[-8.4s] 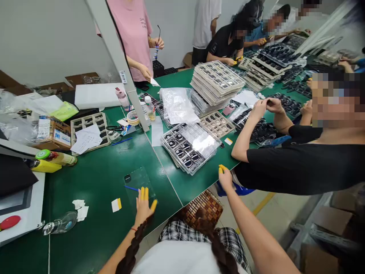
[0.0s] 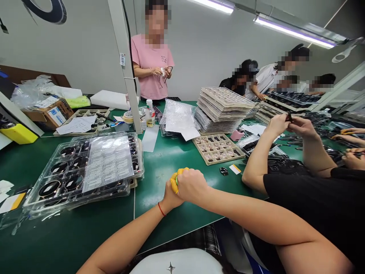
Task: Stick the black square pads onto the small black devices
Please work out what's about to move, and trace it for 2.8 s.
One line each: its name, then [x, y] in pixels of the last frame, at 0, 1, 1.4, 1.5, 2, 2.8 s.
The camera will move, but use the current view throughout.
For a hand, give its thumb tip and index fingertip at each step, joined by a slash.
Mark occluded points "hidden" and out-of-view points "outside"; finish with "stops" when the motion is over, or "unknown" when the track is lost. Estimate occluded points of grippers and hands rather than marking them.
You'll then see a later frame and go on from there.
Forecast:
glass jar of tea: [179, 190] [178, 196] [162, 213] [154, 214] [138, 222] [138, 216]
green jar lid with white inside: [179, 180] [169, 196] [164, 204] [155, 207] [132, 215] [166, 180]
left hand: [190, 188]/[186, 183] [191, 195]/[186, 185] [175, 205]/[173, 198] [172, 200]/[169, 195] [151, 224]/[146, 209] [152, 217]/[151, 201]

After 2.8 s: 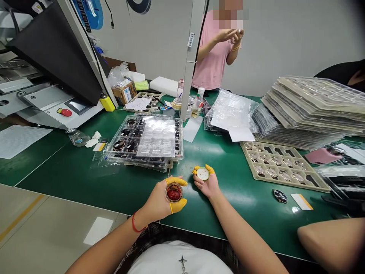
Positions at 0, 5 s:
glass jar of tea: [174, 195] [157, 181]
left hand: [186, 202]/[187, 188] [165, 177]/[171, 158]

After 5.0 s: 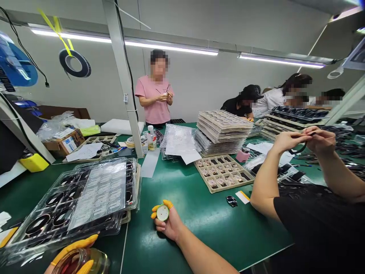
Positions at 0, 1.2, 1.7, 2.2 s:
glass jar of tea: [81, 264] hidden [91, 254] hidden
green jar lid with white inside: [163, 213] [162, 213] [158, 219] [155, 223]
right hand: [163, 200]/[154, 209] [163, 200]/[155, 209] [157, 207]/[148, 218] [152, 214]/[146, 225]

